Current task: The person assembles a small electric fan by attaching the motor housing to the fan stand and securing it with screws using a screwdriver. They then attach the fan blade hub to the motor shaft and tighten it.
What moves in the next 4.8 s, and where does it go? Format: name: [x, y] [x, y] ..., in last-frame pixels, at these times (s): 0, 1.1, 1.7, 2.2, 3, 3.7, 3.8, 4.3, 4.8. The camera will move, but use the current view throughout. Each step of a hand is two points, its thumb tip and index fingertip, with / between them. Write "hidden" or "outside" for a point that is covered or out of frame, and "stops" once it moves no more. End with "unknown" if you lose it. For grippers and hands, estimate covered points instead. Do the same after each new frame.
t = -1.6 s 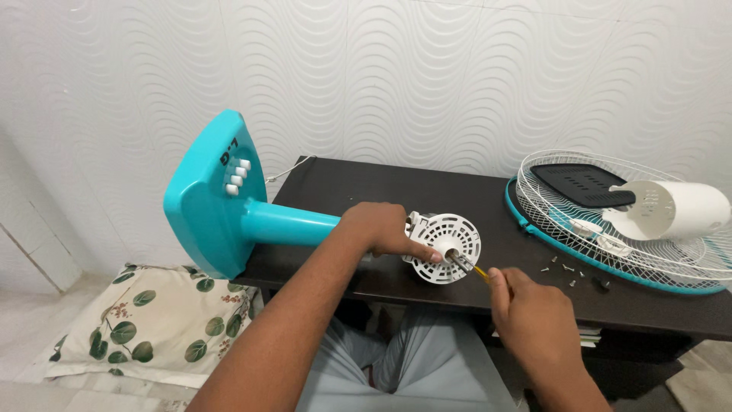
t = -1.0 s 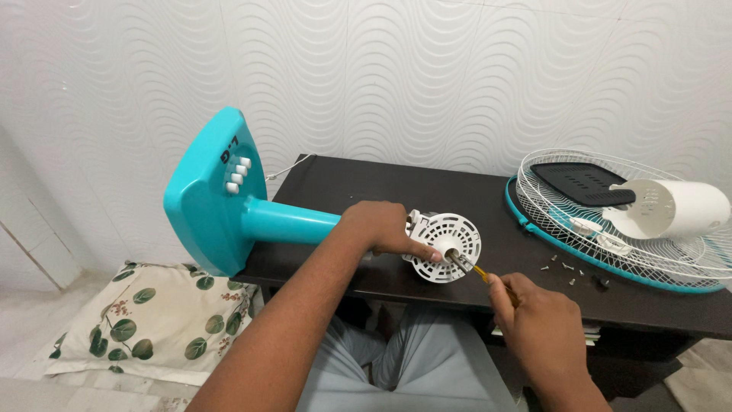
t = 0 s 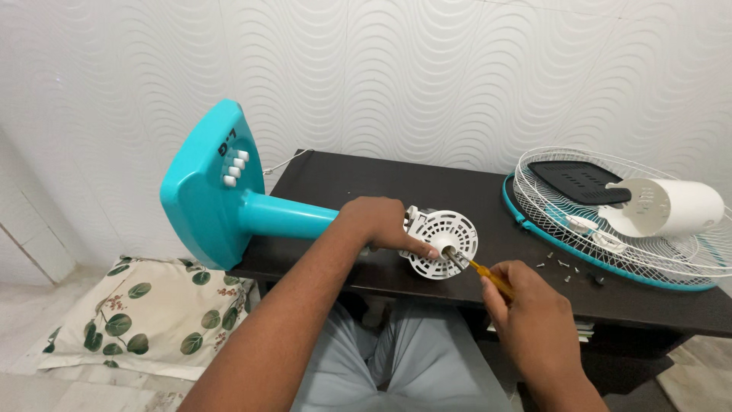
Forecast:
yellow-handled screwdriver: [484, 272] [483, 278] [483, 275] [477, 273] [473, 277] stops
right hand: [485, 282]/[498, 275] [480, 282]/[497, 270] [477, 275]/[490, 260] [478, 272]/[478, 281] [484, 284]/[478, 289] [477, 283]/[478, 278] [490, 281]/[477, 283] [473, 290]/[479, 291] [479, 277]/[469, 288]

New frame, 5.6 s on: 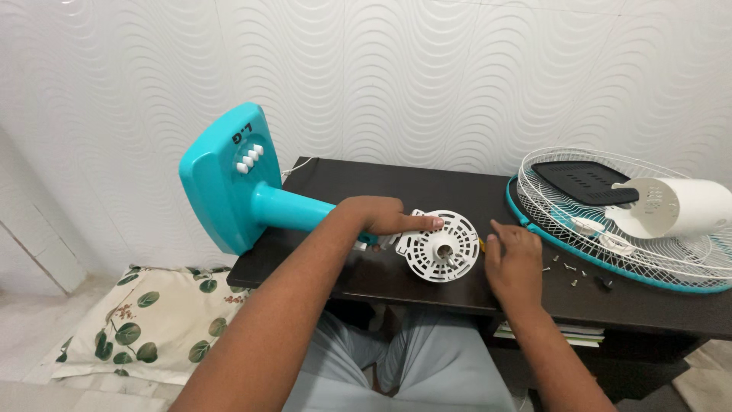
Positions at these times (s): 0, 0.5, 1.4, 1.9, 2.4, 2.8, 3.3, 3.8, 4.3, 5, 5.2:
yellow-handled screwdriver: [483, 245] hidden hidden [490, 262] stops
left hand: [439, 228]/[397, 244] [437, 225]/[386, 244] [396, 245]/[397, 224] [391, 253]/[393, 227] [391, 251]/[393, 227] [392, 253]/[394, 229] [391, 253]/[393, 232] [393, 253]/[393, 233] [392, 252]/[392, 235] stops
right hand: [491, 236]/[493, 220] [470, 226]/[451, 221] [472, 231]/[478, 214] [412, 268]/[478, 209] [416, 267]/[470, 205] [416, 266]/[469, 204] [416, 263]/[470, 203] [417, 263]/[472, 202] [417, 263]/[467, 201] [578, 267]/[585, 260] [572, 286]/[589, 280]

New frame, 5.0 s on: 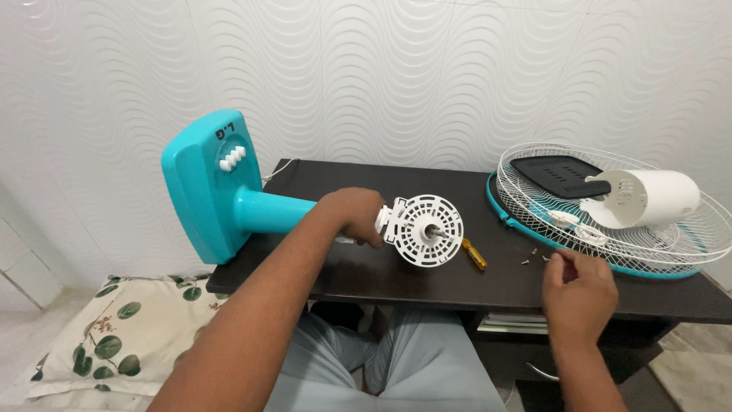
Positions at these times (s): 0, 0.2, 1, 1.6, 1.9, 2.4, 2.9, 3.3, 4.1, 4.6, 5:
small metal screw: hidden [562, 267] [443, 217] [434, 220] [433, 219] [433, 218] [434, 217] [433, 216] [436, 213] stops
right hand: [556, 257]/[561, 250] [551, 276]/[566, 269] [448, 224]/[446, 212] [437, 223]/[439, 213] [437, 225]/[440, 214] [438, 221]/[437, 215] [438, 221]/[438, 213] [435, 222]/[436, 214] [436, 216]/[440, 212] stops

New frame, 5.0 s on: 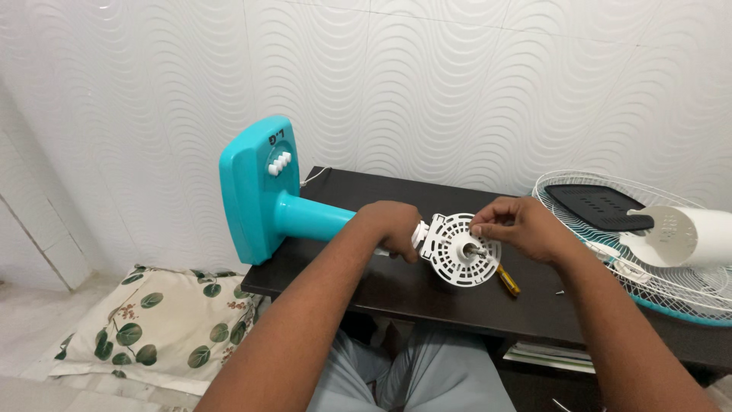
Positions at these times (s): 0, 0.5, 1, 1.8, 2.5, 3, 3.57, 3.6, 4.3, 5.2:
right hand: [473, 232]/[473, 231] [472, 226]/[474, 214] [474, 226]/[470, 216] [475, 241]/[476, 226] stops

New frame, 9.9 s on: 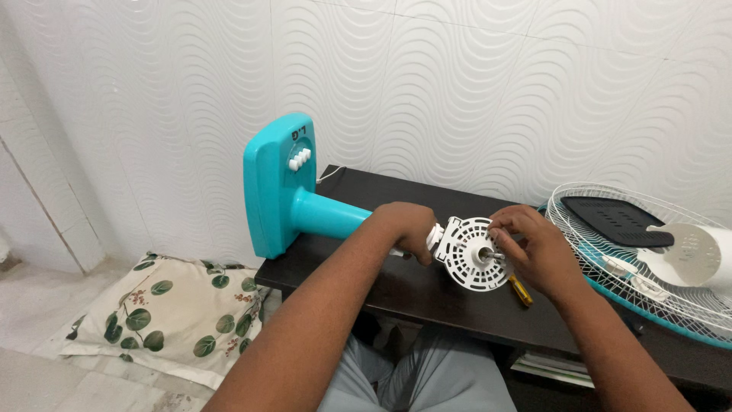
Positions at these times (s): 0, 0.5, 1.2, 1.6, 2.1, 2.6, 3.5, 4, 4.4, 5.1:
right hand: [492, 234]/[493, 230] [490, 240]/[492, 232] [489, 244]/[492, 230] [487, 248]/[495, 239] [489, 241]/[496, 237] [490, 245]/[497, 235] [491, 245]/[488, 234] [496, 234]/[495, 231] [492, 236]/[488, 230] [491, 252]/[480, 234]

